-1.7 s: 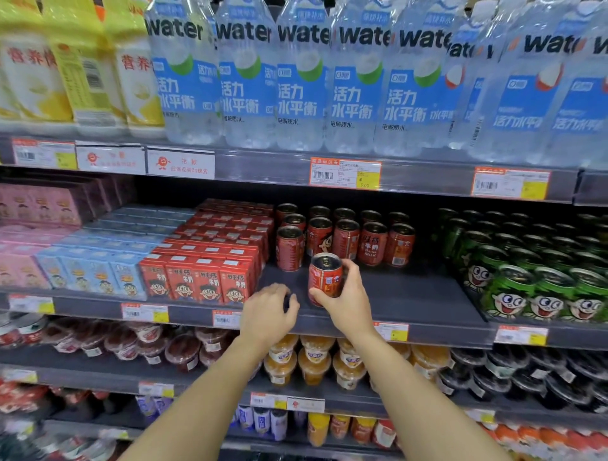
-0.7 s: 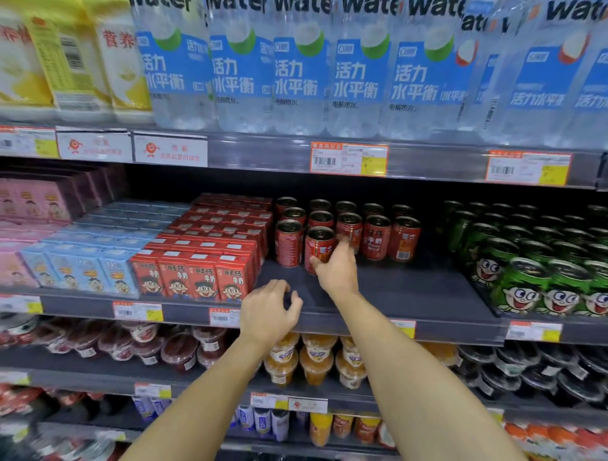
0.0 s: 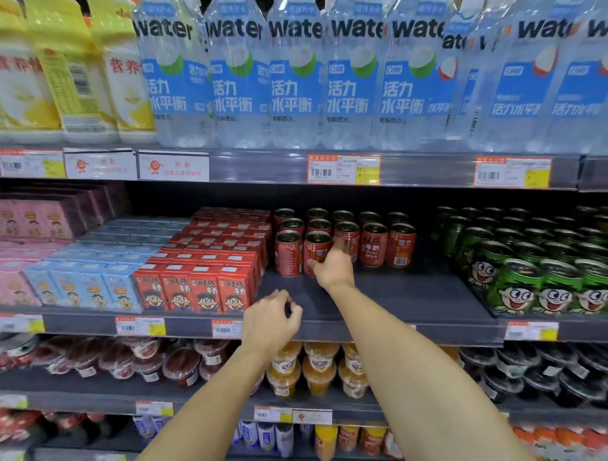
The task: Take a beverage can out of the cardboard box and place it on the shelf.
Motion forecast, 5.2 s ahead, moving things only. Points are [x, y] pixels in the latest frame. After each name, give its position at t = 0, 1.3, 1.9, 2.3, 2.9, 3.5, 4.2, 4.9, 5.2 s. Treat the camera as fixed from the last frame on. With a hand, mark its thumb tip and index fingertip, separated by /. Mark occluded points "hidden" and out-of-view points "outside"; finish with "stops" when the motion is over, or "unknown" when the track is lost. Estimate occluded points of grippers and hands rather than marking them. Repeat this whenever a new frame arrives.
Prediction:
left hand: [291, 301]/[286, 307] [304, 363]/[307, 320] outside outside unknown
right hand: [309, 261]/[333, 241] [343, 346]/[352, 309] outside outside unknown

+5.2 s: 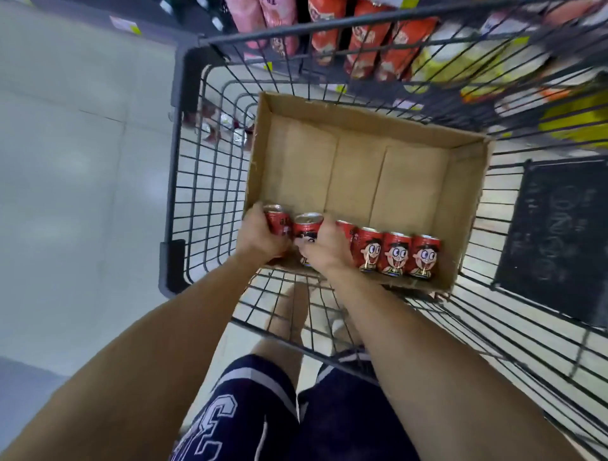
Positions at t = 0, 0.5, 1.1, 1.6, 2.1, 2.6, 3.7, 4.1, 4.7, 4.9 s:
red beverage can: [276, 222] [266, 237] outside hidden hidden hidden hidden hidden hidden hidden
red beverage can: [308, 234] [343, 246] [127, 368] hidden hidden hidden hidden hidden hidden hidden
left hand: [289, 239]/[269, 211] [292, 290]/[256, 234] unknown
right hand: [302, 243]/[318, 229] [325, 261]/[349, 233] outside/[52, 274] unknown

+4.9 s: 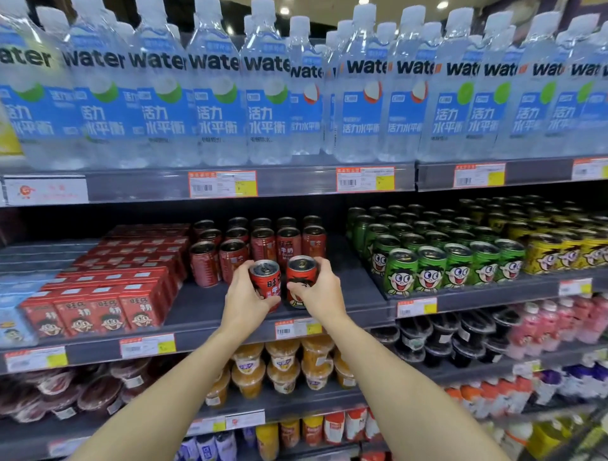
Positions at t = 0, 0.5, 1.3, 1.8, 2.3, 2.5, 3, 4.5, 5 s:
red beverage can: [265, 282] [264, 282] [263, 263] [263, 257] stops
red beverage can: [301, 280] [303, 281] [303, 281] [303, 282] [303, 281] [303, 281] [303, 281] [290, 254] [289, 255]
left hand: [280, 296]/[257, 262] [280, 290]/[249, 272] [270, 273]/[249, 262] [269, 267]/[248, 256] [268, 266]/[249, 254] [271, 270]/[254, 261] [260, 300]/[246, 305] [253, 304]/[246, 307] [255, 303]/[246, 310]
right hand: [288, 284]/[310, 260] [290, 286]/[310, 263] [293, 287]/[314, 260] [293, 287]/[314, 260] [291, 289]/[312, 261] [291, 288]/[312, 261] [290, 288]/[310, 262] [284, 258]/[301, 244] [273, 286]/[293, 268]

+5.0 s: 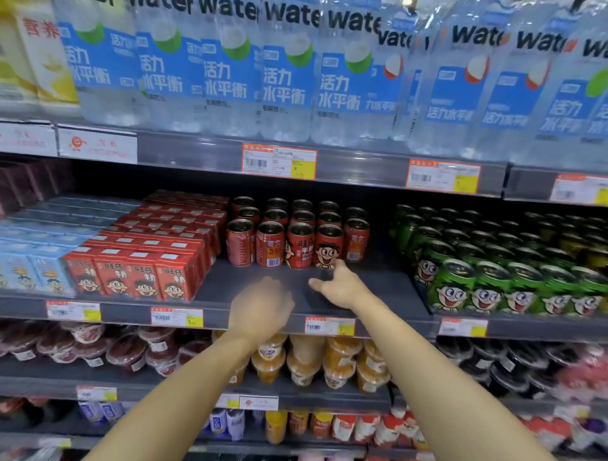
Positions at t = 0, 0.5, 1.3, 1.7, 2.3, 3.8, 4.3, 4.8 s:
left hand: [287, 293]/[277, 297] [300, 304]/[281, 293] outside outside outside outside outside outside
right hand: [309, 277]/[330, 261] [309, 303]/[321, 293] outside outside unknown

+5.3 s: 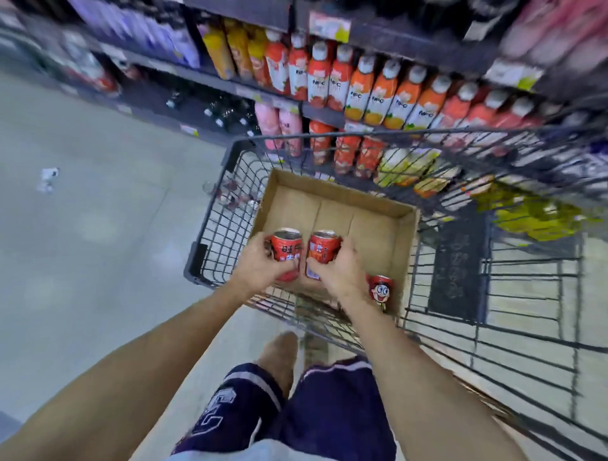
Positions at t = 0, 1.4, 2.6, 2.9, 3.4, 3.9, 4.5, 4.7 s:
red beverage can: [287, 251] outside outside outside outside outside outside outside
red beverage can: [322, 253] outside outside outside outside outside outside outside
left hand: [301, 265]/[278, 242] outside outside outside outside outside outside outside
right hand: [306, 259]/[332, 244] outside outside outside outside outside outside outside

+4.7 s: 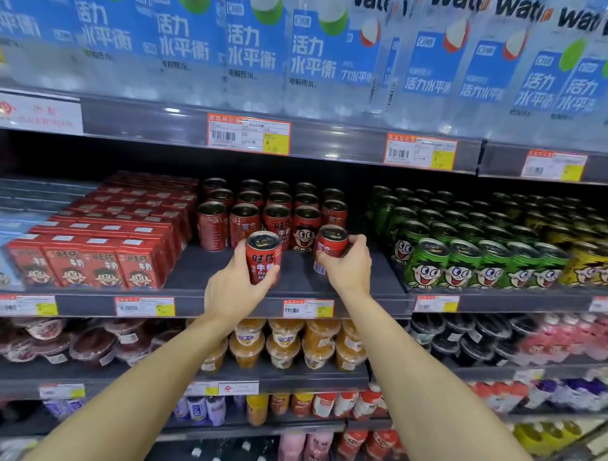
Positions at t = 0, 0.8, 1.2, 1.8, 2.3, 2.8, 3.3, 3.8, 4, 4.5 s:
red beverage can: [263, 258] [264, 258] [265, 258] [263, 258] [256, 259] [220, 254] [206, 236] stops
red beverage can: [331, 249] [335, 231] stops
left hand: [274, 265]/[247, 238] [274, 267]/[248, 238] [274, 266]/[247, 237] [275, 266]/[249, 235] [270, 266]/[247, 241] [234, 261]/[202, 242] [220, 245]/[190, 232] [220, 257]/[185, 242] [233, 271]/[206, 265] [246, 316]/[224, 275]
right hand: [318, 252]/[344, 240] [325, 235]/[349, 222] [323, 232]/[345, 221] [289, 274]/[313, 261] [281, 282]/[302, 271] [283, 284]/[302, 272] [287, 285]/[302, 272] [285, 284]/[302, 272] [284, 284]/[302, 273] [286, 304]/[302, 274]

